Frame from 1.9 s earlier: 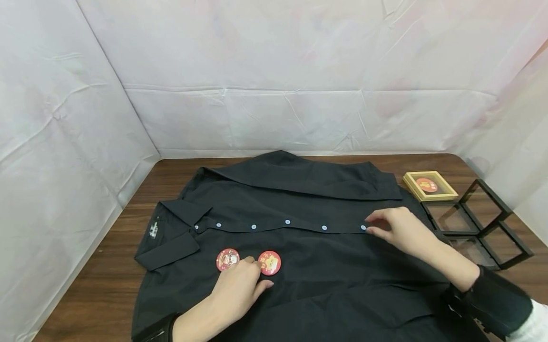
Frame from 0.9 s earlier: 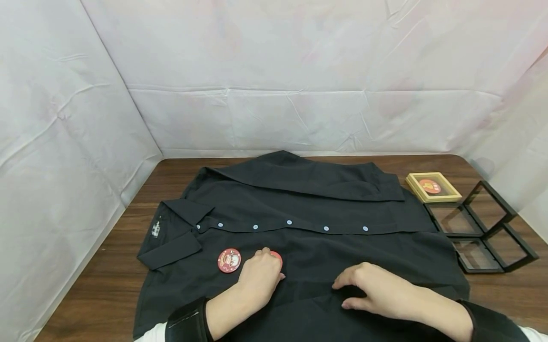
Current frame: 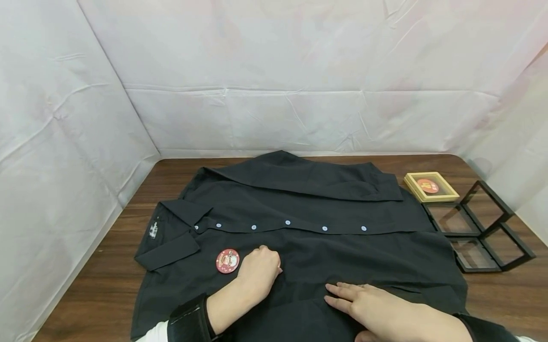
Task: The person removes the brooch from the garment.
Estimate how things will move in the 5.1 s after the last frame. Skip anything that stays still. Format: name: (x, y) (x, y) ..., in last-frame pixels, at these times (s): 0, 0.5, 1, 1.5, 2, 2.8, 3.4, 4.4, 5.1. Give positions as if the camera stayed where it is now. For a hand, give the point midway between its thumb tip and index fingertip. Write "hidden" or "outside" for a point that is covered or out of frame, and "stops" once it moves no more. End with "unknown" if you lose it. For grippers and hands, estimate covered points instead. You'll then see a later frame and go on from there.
round red and yellow brooch: hidden hidden hidden hidden (262, 251) (260, 246) (258, 243) (259, 237) (259, 235)
left hand: (275, 271) (274, 268) (269, 267) (262, 263) (259, 259) (256, 251) (254, 246) (254, 242) (252, 239)
right hand: (337, 326) (336, 329) (335, 326) (333, 324) (327, 319) (291, 275) (275, 244) (268, 235) (269, 241)

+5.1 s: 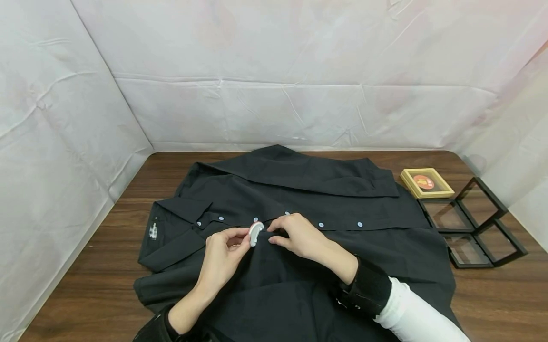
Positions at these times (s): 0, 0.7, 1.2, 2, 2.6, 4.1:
right hand: (266, 239) (265, 242) (265, 241) (263, 230) (260, 232) (258, 232)

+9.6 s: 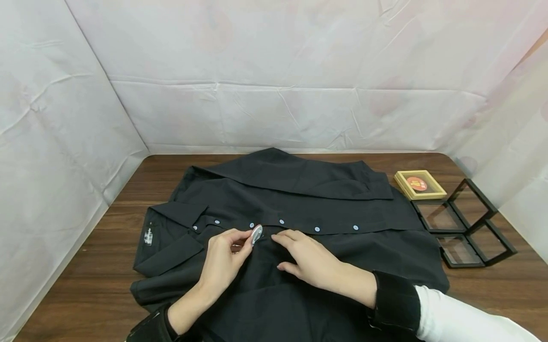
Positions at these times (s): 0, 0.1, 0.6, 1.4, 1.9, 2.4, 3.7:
round red and yellow brooch: (256, 235) (257, 235) (258, 235) (256, 242) (254, 247) (249, 253) (261, 236)
left hand: (252, 239) (252, 239) (252, 243) (248, 252) (247, 256) (241, 262) (254, 238)
right hand: (273, 254) (275, 259) (287, 297) (306, 324) (310, 326) (319, 329) (326, 275)

